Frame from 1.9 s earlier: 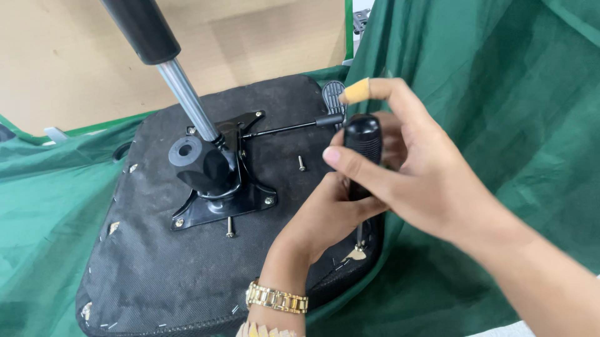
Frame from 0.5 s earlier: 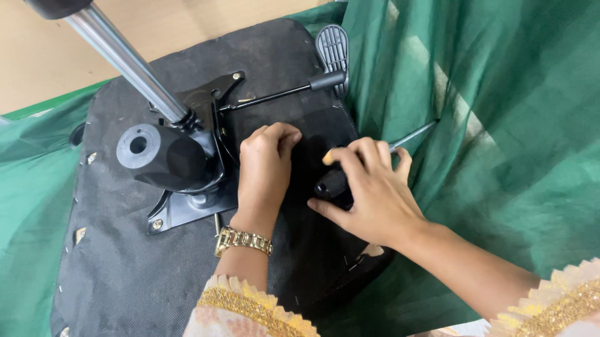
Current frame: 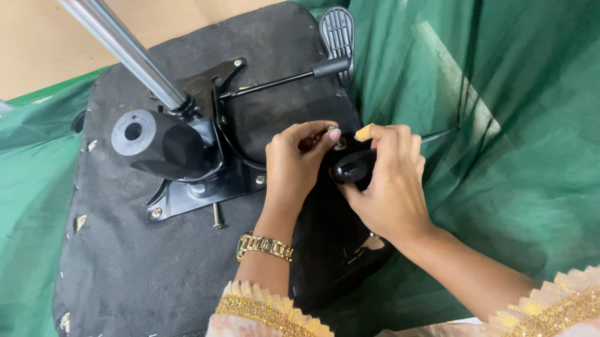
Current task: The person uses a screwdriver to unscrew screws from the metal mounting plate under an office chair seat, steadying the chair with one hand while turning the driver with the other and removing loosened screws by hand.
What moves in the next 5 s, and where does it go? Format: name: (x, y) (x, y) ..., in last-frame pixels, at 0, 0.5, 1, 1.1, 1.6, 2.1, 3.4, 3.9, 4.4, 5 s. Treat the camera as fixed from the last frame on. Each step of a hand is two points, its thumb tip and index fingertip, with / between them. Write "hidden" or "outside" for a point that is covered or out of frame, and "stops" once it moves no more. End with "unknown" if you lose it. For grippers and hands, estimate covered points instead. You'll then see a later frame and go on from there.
black-handled screwdriver: (384, 155) (382, 155) (379, 155) (378, 155) (376, 155) outside (371, 42) (370, 38) (376, 35) (352, 25)
silver screw: (333, 132) (338, 134) (339, 141) (338, 141) (338, 142) (335, 146) (332, 145) (334, 142) (333, 144) (338, 143)
left hand: (335, 134)/(330, 124) (337, 138)/(332, 127) (337, 147)/(337, 130) (336, 145)/(339, 131) (342, 146)/(337, 134) (348, 148)/(341, 127) (347, 145)/(340, 135) stops
right hand: (344, 177)/(365, 132) (343, 180)/(356, 140) (343, 183)/(356, 143) (343, 182)/(355, 142) (342, 180)/(358, 140) outside outside outside outside outside

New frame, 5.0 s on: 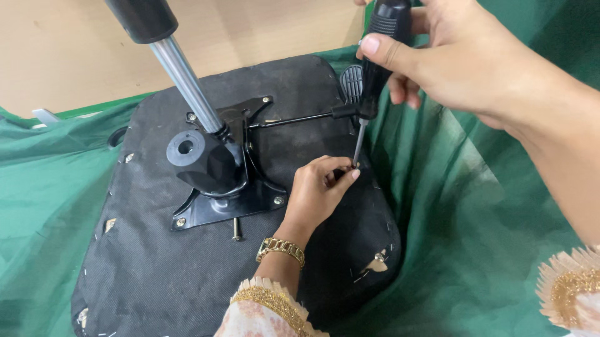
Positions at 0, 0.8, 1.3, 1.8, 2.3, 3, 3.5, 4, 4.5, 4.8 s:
black-handled screwdriver: (375, 75) (350, 86) (332, 82) (326, 98) (333, 95) (332, 93) (334, 94) (330, 95) (334, 98) (334, 92)
silver screw: (355, 167) (343, 167) (346, 170) (342, 175) (346, 175) (345, 176) (345, 175) (336, 158) stops
left hand: (357, 174)/(352, 163) (350, 173)/(347, 158) (351, 174)/(343, 170) (346, 179)/(342, 164) (352, 179)/(342, 169) (350, 180)/(342, 168) (344, 178)/(343, 163) (341, 97)/(326, 52) (352, 77)/(326, 46) (347, 76)/(321, 39)
right hand: (368, 45)/(371, 38) (343, 56)/(323, 12) (324, 47)/(316, 21) (309, 67)/(324, 25) (321, 66)/(339, 33) (321, 60)/(324, 27) (322, 67)/(331, 38) (318, 61)/(324, 36) (328, 58)/(335, 40) (326, 30)/(316, 16)

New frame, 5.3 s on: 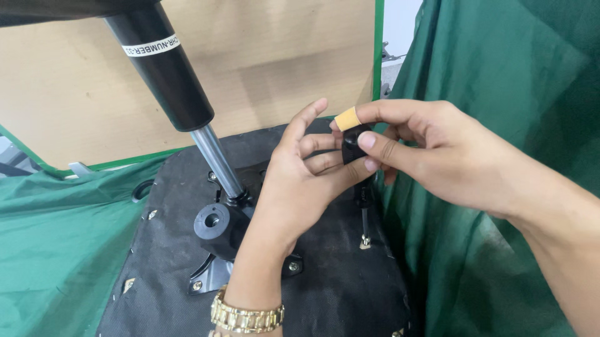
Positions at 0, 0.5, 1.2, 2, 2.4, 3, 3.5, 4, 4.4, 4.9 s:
black-handled screwdriver: (361, 180) (375, 180) (379, 174) (371, 175) (369, 179) (373, 184) (372, 184) (368, 184) stops
silver screw: (365, 241) (384, 243) (385, 238) (361, 237) (364, 237) stops
left hand: (366, 166)/(323, 107) (393, 165)/(370, 111) (387, 152)/(364, 112) (382, 163)/(370, 115) (390, 167)/(374, 115) (394, 173)/(376, 125) (385, 169)/(361, 138) (389, 179)/(364, 126) (379, 166)/(364, 133) (371, 164)/(352, 145)
right hand: (355, 142)/(338, 127) (365, 145)/(350, 125) (380, 129)/(363, 119) (376, 140)/(379, 122) (370, 147)/(370, 127) (362, 153)/(368, 130) (370, 147)/(380, 134) (369, 146)/(365, 129) (373, 137)/(361, 120) (370, 140)/(354, 122)

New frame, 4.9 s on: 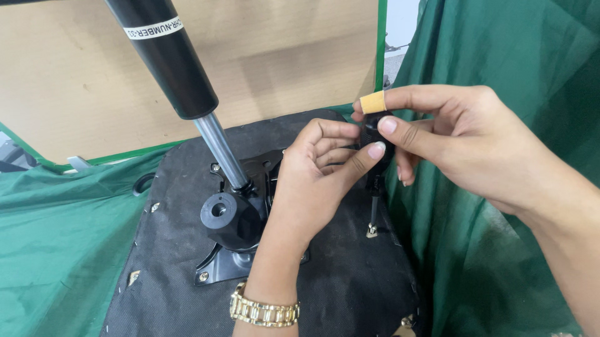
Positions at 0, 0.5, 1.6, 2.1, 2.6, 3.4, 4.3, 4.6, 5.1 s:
left hand: (380, 151)/(360, 133) (383, 156)/(355, 121) (378, 164)/(358, 127) (384, 168)/(361, 124) (394, 173)/(370, 130) (381, 156)/(359, 112) (392, 160)/(369, 124) (380, 157)/(363, 126) (378, 150)/(357, 116)
right hand: (380, 126)/(363, 109) (383, 123)/(364, 108) (370, 153)/(366, 118) (368, 155)/(371, 122) (367, 151)/(380, 127) (369, 142)/(362, 121) (368, 145)/(369, 119) (374, 134)/(374, 115) (372, 131)/(366, 106)

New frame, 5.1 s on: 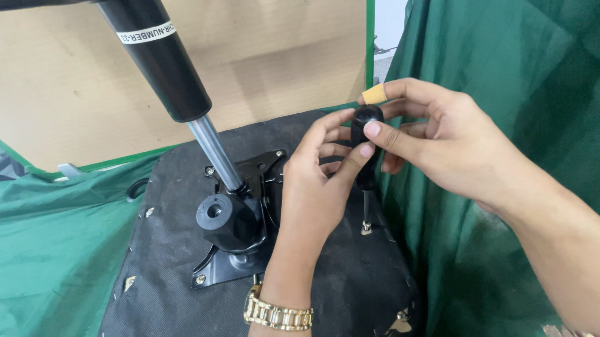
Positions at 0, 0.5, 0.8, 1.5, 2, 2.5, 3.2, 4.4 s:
black-handled screwdriver: (367, 166) (371, 165) (375, 167) (378, 168) (380, 166) (375, 163) stops
left hand: (374, 148)/(352, 115) (382, 151)/(362, 123) (379, 155)/(361, 128) (392, 152)/(363, 118) (383, 143)/(371, 124) (369, 146)/(360, 120) (381, 149)/(359, 122) (378, 148)/(347, 115)
right hand: (368, 129)/(361, 105) (368, 134)/(363, 106) (368, 140)/(377, 116) (372, 134)/(384, 117) (370, 130)/(381, 117) (374, 120)/(367, 107) (367, 129)/(364, 113) (368, 126)/(362, 106)

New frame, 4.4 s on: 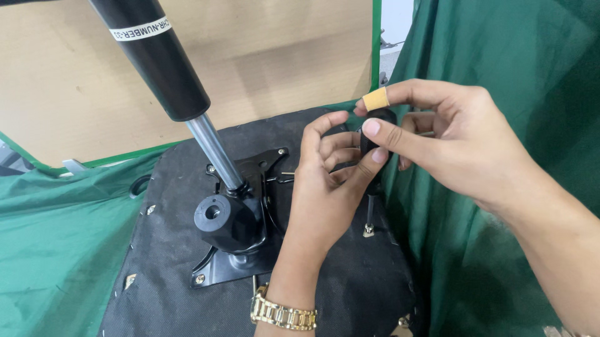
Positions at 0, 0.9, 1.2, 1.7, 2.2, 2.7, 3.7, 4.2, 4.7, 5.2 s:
black-handled screwdriver: (375, 168) (376, 169) (376, 173) (375, 171) (375, 167) (375, 167) (376, 166) (374, 168) (385, 170) (400, 169)
silver screw: (368, 229) (369, 233) (368, 233) (367, 231) (368, 229) (369, 230) (370, 231) (372, 232) (388, 232) (404, 235)
left hand: (381, 152)/(349, 117) (375, 148)/(363, 133) (396, 163)/(370, 135) (396, 159)/(372, 134) (397, 159)/(372, 132) (399, 160)/(369, 127) (381, 149)/(365, 127) (390, 152)/(373, 131) (402, 155)/(372, 137) (416, 164)/(380, 141)
right hand: (370, 129)/(364, 108) (368, 122)/(366, 111) (364, 135)/(374, 125) (367, 137)/(368, 113) (372, 128)/(367, 106) (374, 123)/(365, 105) (375, 119)/(364, 104) (375, 114)/(360, 106) (381, 125)/(369, 114) (395, 133)/(383, 117)

